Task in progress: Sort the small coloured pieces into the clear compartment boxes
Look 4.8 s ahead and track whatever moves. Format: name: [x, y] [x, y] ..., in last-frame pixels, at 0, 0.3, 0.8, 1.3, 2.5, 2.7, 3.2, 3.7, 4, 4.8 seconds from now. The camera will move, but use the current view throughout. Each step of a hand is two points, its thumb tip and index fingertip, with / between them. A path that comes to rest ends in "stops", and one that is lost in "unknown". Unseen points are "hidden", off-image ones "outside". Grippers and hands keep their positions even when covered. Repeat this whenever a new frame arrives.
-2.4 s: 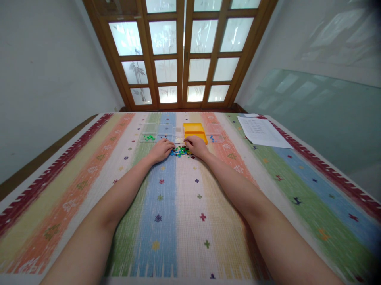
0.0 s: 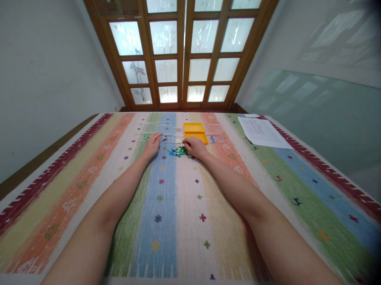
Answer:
small pale piece: hidden hidden hidden hidden hidden [177, 148] [177, 148] [181, 141] [182, 139] hidden
left hand: [161, 136]/[164, 134] [161, 139]/[165, 136] [163, 141]/[168, 139] [165, 142]/[169, 141] stops
right hand: [185, 144]/[182, 144] [181, 147]/[179, 148] [177, 151]/[174, 148] [182, 147]/[179, 147] [179, 149]/[177, 149] [179, 150]/[178, 150] [177, 150]/[177, 151] [181, 143]/[181, 143] [184, 141]/[182, 141] [184, 140]/[181, 138]

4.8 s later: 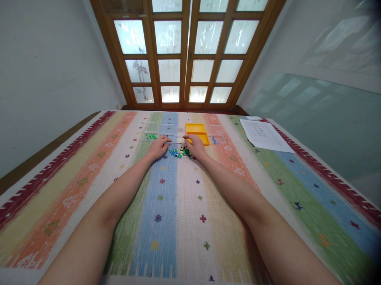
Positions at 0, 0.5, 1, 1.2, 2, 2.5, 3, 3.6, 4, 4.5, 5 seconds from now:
small dark piece: hidden hidden hidden hidden [177, 150] [177, 147] [165, 137] [164, 135] hidden hidden hidden
left hand: [168, 144]/[173, 143] [168, 144]/[172, 143] [168, 144]/[172, 143] [168, 144]/[172, 142] [177, 153]/[176, 153] [177, 147]/[176, 148] [163, 139]/[165, 138] [161, 138]/[164, 134] [161, 137]/[163, 133] [166, 140]/[169, 138] [175, 150]/[180, 147]
right hand: [186, 140]/[182, 138] [176, 151]/[174, 150] [175, 153]/[174, 151] [176, 152]/[175, 152] [180, 146]/[179, 148] [181, 145]/[180, 147] [181, 145]/[180, 147] [181, 145]/[180, 147] [181, 145]/[180, 147] [184, 143]/[183, 144] [186, 142]/[184, 143]

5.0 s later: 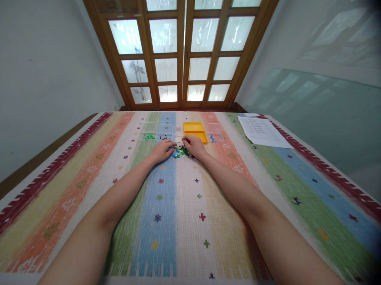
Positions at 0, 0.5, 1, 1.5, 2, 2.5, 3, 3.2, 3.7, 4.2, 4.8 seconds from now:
small green piece: hidden hidden hidden hidden [168, 147] [168, 147] [160, 137] [151, 133] hidden hidden hidden
left hand: [174, 149]/[178, 146] [168, 149]/[173, 148] [170, 149]/[175, 147] [172, 149]/[175, 150] [164, 147]/[169, 148] [167, 149]/[169, 150] [159, 138]/[160, 137] [149, 135]/[151, 134] [145, 135]/[146, 132] [164, 144]/[166, 144] [167, 150]/[168, 151]

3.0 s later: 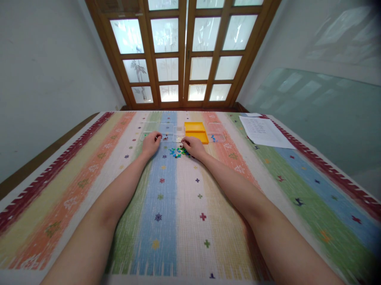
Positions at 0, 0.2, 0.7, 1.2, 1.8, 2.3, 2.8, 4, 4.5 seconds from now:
small green piece: [161, 136] [152, 133] hidden hidden hidden hidden hidden hidden hidden
small green piece: hidden hidden hidden hidden [169, 147] [168, 146] [150, 136] hidden hidden
small blue piece: hidden hidden hidden hidden hidden hidden [172, 149] [185, 132] [213, 130]
left hand: [160, 138]/[161, 137] [151, 134]/[152, 133] [146, 134]/[147, 132] [165, 144]/[167, 144] [168, 149]/[169, 150] [168, 147]/[168, 148] [150, 136]/[151, 136] [155, 138]/[157, 138] [156, 138]/[158, 138]
right hand: [183, 143]/[181, 143] [183, 143]/[181, 143] [183, 143]/[181, 143] [183, 143]/[181, 144] [182, 144]/[181, 145] [183, 144]/[181, 144] [175, 153]/[172, 151] [187, 134]/[182, 133] [215, 128]/[212, 132]

